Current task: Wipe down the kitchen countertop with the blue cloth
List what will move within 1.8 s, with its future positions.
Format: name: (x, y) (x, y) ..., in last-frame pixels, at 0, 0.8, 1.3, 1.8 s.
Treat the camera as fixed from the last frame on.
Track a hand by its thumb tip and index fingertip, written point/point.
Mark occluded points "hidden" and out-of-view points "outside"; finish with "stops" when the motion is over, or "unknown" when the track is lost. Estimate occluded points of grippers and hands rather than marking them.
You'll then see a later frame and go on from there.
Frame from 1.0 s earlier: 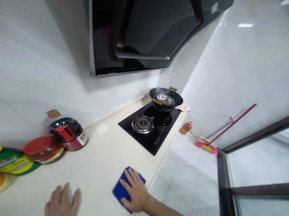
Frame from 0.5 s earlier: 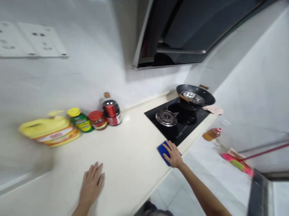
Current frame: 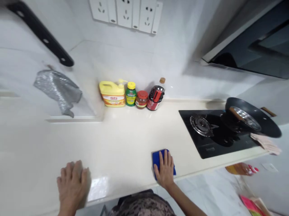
blue cloth: (163, 163) (96, 172) (123, 182) (79, 181)
left hand: (85, 170)/(79, 162) (79, 184)/(72, 174) (77, 185)/(70, 175) (44, 187)/(44, 175)
right hand: (156, 164)/(161, 152) (85, 187)/(84, 167) (122, 196)/(110, 186) (75, 193)/(62, 185)

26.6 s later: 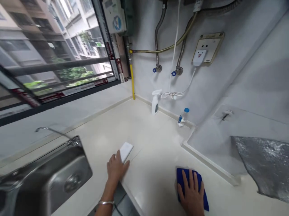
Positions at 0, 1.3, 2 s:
blue cloth: (191, 188) (169, 157) (196, 203)
white power bank: (124, 153) (126, 147) (129, 148)
left hand: (126, 160)/(118, 152) (133, 158)/(130, 148) (188, 196)/(189, 189)
right hand: (180, 185)/(183, 172) (171, 161)/(167, 156) (214, 191)/(209, 180)

